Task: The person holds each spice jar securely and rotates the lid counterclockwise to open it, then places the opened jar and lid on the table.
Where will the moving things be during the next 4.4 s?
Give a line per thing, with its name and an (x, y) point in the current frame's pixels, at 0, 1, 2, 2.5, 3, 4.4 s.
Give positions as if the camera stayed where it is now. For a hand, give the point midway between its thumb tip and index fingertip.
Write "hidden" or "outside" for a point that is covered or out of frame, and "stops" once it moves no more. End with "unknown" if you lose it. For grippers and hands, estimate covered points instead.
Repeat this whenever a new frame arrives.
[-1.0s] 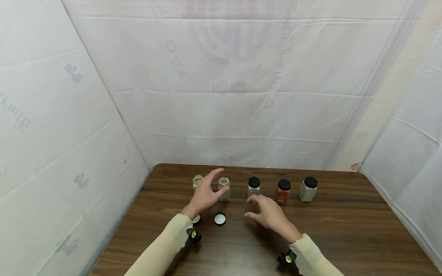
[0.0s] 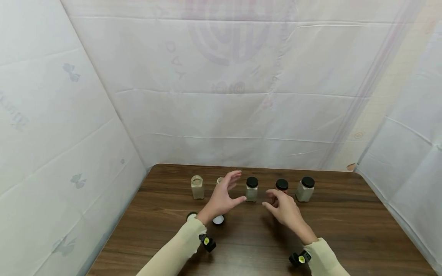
right hand: (259, 199) (262, 194) (261, 193) (258, 189) (254, 184) (246, 181)

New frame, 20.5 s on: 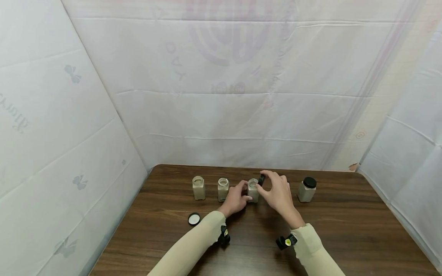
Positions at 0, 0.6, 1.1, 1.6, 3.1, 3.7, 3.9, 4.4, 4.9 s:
black spice jar lid with white liner: (262, 180) (262, 181) (262, 181) (261, 182) (254, 200) (253, 209) (252, 212) (251, 216) (250, 220)
right hand: (253, 180) (254, 180) (256, 181) (255, 182) (248, 200) (248, 210) (247, 214) (245, 218) (244, 221)

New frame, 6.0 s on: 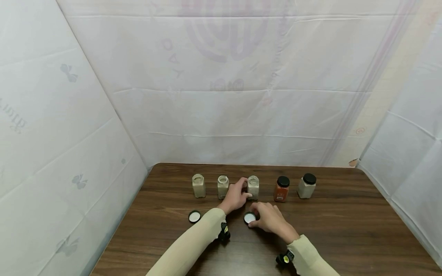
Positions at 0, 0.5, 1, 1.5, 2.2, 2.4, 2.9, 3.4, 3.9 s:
left hand: (246, 188) (246, 188) (246, 189) (244, 185) (245, 184) (246, 183) (250, 180) (255, 179) (268, 182)
right hand: (244, 220) (243, 221) (244, 218) (250, 210) (258, 211) (262, 211) (274, 211) (281, 210) (287, 205)

